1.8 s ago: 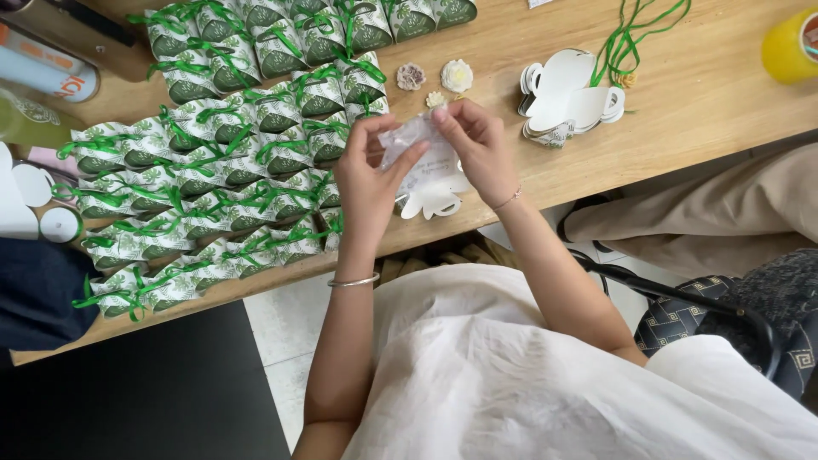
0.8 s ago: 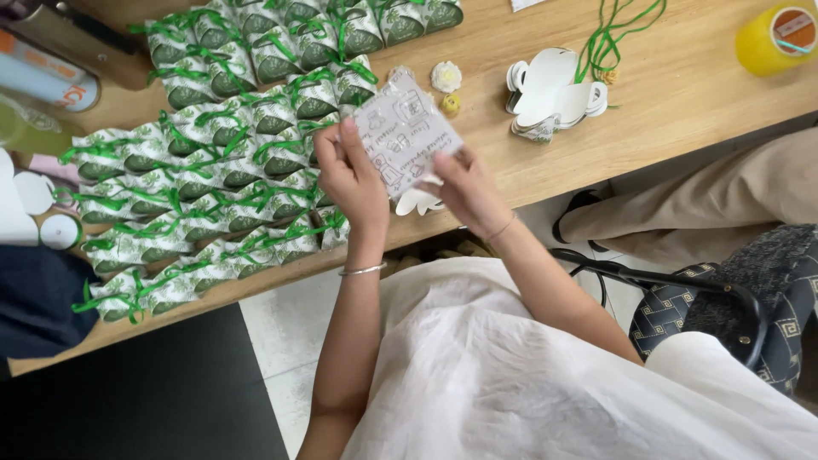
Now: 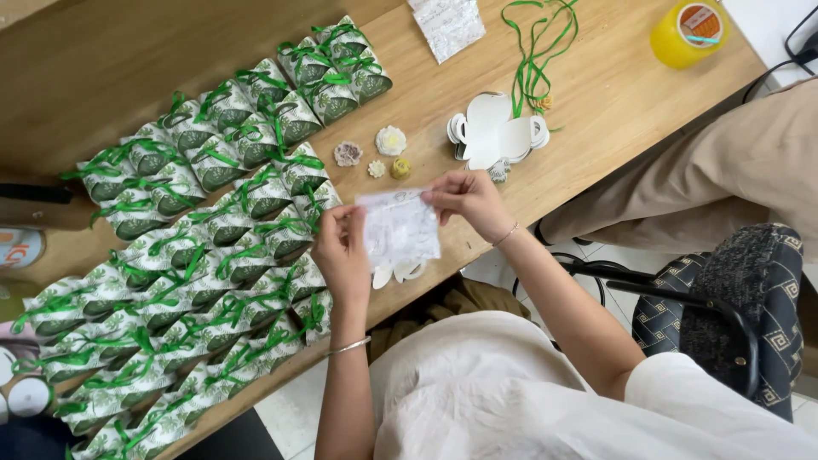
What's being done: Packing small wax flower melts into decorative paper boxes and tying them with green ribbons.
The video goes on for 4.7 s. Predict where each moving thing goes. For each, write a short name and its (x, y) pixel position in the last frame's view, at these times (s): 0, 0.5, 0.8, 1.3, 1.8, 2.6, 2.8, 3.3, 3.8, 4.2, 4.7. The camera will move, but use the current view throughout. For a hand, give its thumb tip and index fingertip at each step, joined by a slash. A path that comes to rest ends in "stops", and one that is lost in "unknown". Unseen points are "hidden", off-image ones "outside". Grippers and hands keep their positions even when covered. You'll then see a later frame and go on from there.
small printed translucent sachet: (399, 227) outside (449, 38) stops
unfolded white petal-shaped paper box: (400, 268) (400, 268) (407, 242) (412, 235) (411, 230) (508, 143) (533, 90) (505, 121) (497, 116) (478, 125) (478, 125)
left hand: (361, 207)/(354, 217) (361, 240)/(358, 237) (390, 246)/(374, 231) (390, 259)/(386, 233) (371, 248)/(374, 221) (472, 204)/(467, 181) (477, 224)/(459, 196) (385, 265)/(366, 247) (335, 288)/(318, 273) (307, 290)/(285, 280) (318, 284)/(302, 269)
right hand: (429, 197)/(425, 196) (497, 8)/(501, 8) (486, 7)/(503, 4) (475, 180)/(460, 167) (462, 250)/(451, 239) (512, 157)/(525, 137) (541, 106)/(542, 99) (508, 130)/(520, 127) (516, 131)/(537, 97) (374, 193)/(370, 169) (316, 197)/(304, 192)

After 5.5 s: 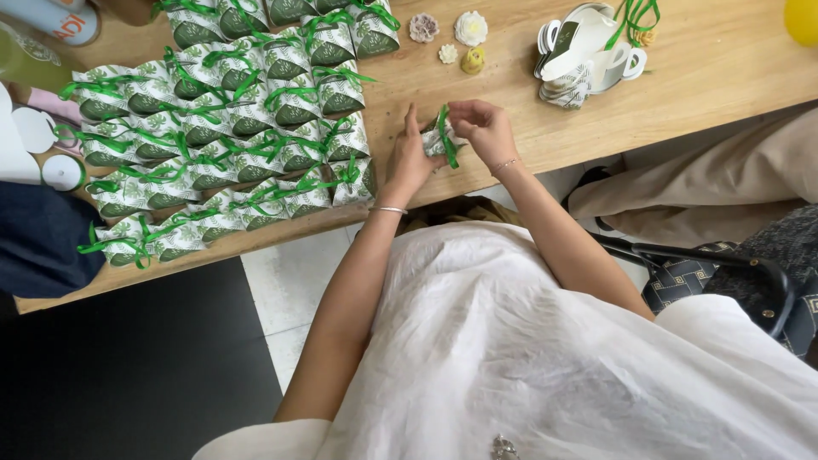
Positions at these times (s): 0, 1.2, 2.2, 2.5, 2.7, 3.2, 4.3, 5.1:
green satin ribbon: (446, 134) (445, 128) (450, 92) (438, 89) (426, 102) (422, 97) (540, 122) outside
left hand: (450, 159)/(413, 104) (448, 161)/(429, 126) (450, 159)/(427, 126) (453, 153)/(427, 127) (454, 146)/(429, 128) (431, 149)/(427, 136) (509, 163)/(493, 79) (423, 127)/(416, 116)
right hand: (457, 123)/(448, 110) (435, 114)/(444, 118) (478, 15)/(474, 23) (453, 59)/(462, 25) (444, 131)/(449, 126) (432, 131)/(436, 129) (501, 151)/(498, 150) unknown

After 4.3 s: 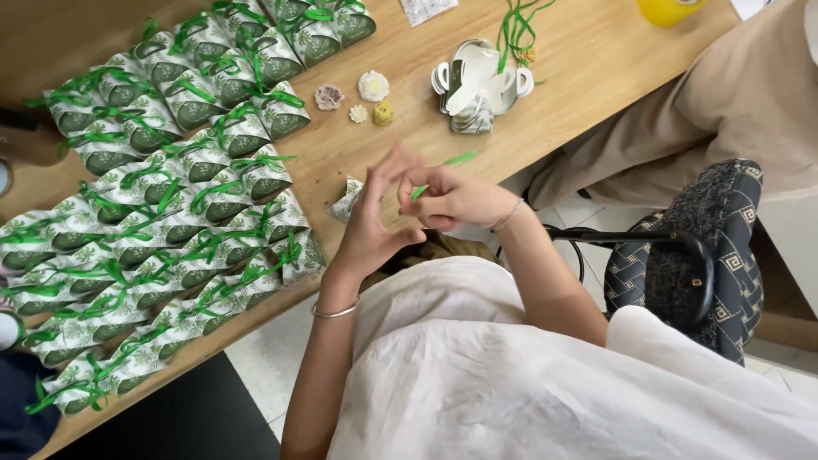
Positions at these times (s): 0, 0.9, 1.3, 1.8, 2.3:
green satin ribbon: (437, 175) (492, 8) (518, 7) (508, 36) (504, 84)
left hand: (423, 218)/(387, 144) (344, 193)/(335, 184) (348, 211)/(338, 199) (353, 221)/(332, 195) (356, 229)/(328, 197)

